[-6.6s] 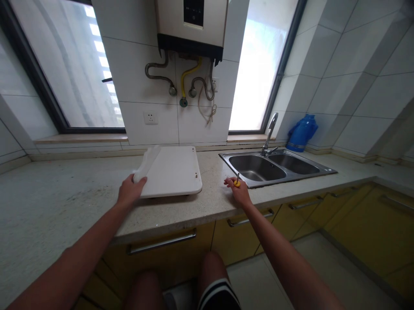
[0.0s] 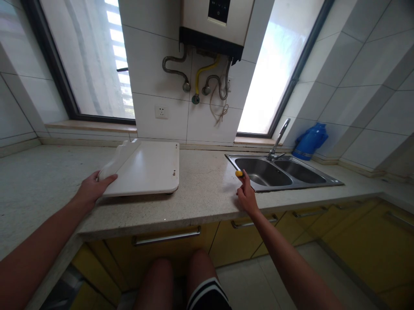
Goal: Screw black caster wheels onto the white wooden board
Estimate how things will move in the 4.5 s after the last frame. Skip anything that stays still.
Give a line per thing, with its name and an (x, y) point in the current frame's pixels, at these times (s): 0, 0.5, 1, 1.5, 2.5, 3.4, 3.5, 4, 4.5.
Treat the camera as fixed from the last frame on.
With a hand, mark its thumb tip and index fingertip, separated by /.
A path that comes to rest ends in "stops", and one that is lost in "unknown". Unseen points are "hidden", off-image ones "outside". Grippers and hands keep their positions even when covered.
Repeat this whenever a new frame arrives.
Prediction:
white wooden board with black casters: (142, 167) (142, 167) (155, 167) (169, 167) (175, 172) (157, 181) (161, 174) (161, 162) (171, 167)
yellow and black screwdriver: (240, 173) (239, 171) (239, 183) (228, 179) (198, 191) (225, 188) (227, 185) (239, 174) (261, 174)
right hand: (240, 189)/(243, 170) (239, 188)/(241, 170) (234, 185)/(240, 177) (220, 184)/(224, 177) (196, 199)/(191, 194) (216, 204)/(216, 199) (216, 201)/(219, 195) (221, 187)/(236, 180) (240, 176)/(255, 172)

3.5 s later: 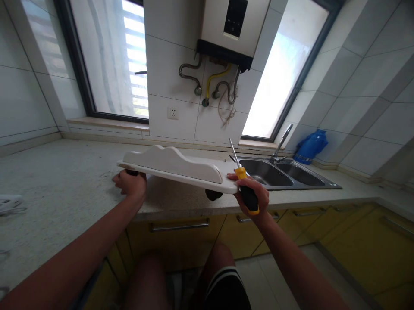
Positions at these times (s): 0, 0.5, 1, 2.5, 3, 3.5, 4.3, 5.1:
white wooden board with black casters: (181, 167) (183, 157) (192, 161) (193, 166) (192, 173) (191, 177) (194, 176) (195, 177)
yellow and black screwdriver: (242, 177) (252, 169) (269, 170) (252, 160) (243, 163) (238, 167) (208, 152) (167, 131)
left hand: (145, 169)/(132, 170) (137, 156)/(131, 153) (148, 156)/(131, 139) (149, 159)/(147, 167) (149, 165)/(151, 172) (151, 170)/(152, 176) (153, 171)/(150, 173) (160, 156)/(158, 147)
right hand: (232, 190)/(237, 184) (236, 179)/(249, 173) (251, 171)/(264, 168) (244, 154)/(246, 154) (234, 159)/(235, 159) (229, 164)/(231, 164) unknown

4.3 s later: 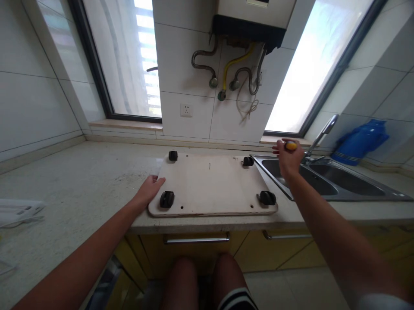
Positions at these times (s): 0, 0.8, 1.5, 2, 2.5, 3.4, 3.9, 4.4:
yellow and black screwdriver: (226, 154) (179, 131) (178, 133) stops
left hand: (166, 177)/(163, 178) (173, 159)/(171, 149) (173, 160)/(170, 150) (173, 160)/(170, 149) (173, 161)/(170, 150) (174, 159)/(174, 147) stops

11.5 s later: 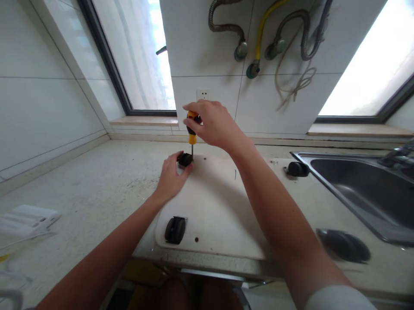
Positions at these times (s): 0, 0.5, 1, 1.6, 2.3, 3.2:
right hand: (186, 119)/(187, 121) (175, 120)/(183, 120) (187, 124)/(187, 116) (186, 125)/(186, 117) (188, 123)/(186, 116) (187, 122)/(188, 115)

